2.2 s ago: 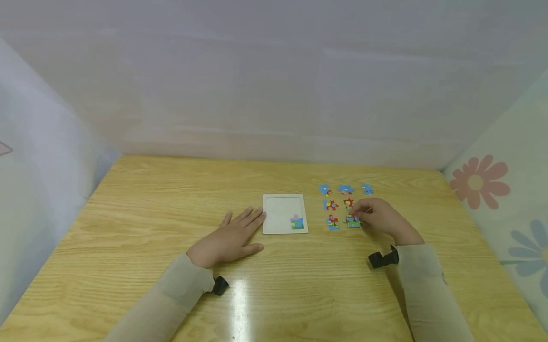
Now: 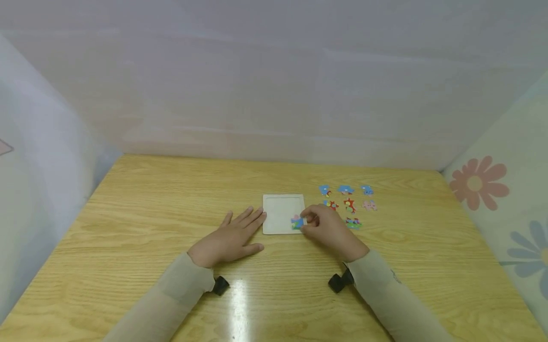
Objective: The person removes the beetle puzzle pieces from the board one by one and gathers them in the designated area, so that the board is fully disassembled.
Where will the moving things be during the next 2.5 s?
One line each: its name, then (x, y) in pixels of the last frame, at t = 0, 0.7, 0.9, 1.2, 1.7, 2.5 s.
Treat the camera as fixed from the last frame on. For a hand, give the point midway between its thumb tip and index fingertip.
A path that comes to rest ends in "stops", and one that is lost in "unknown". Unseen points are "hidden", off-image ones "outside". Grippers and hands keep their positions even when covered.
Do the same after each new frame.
blue, green and pink corner puzzle piece: (298, 222) (298, 224) (297, 224) (297, 223) (297, 225) (311, 216)
right hand: (294, 224) (293, 225) (293, 225) (294, 225) (294, 222) (307, 210)

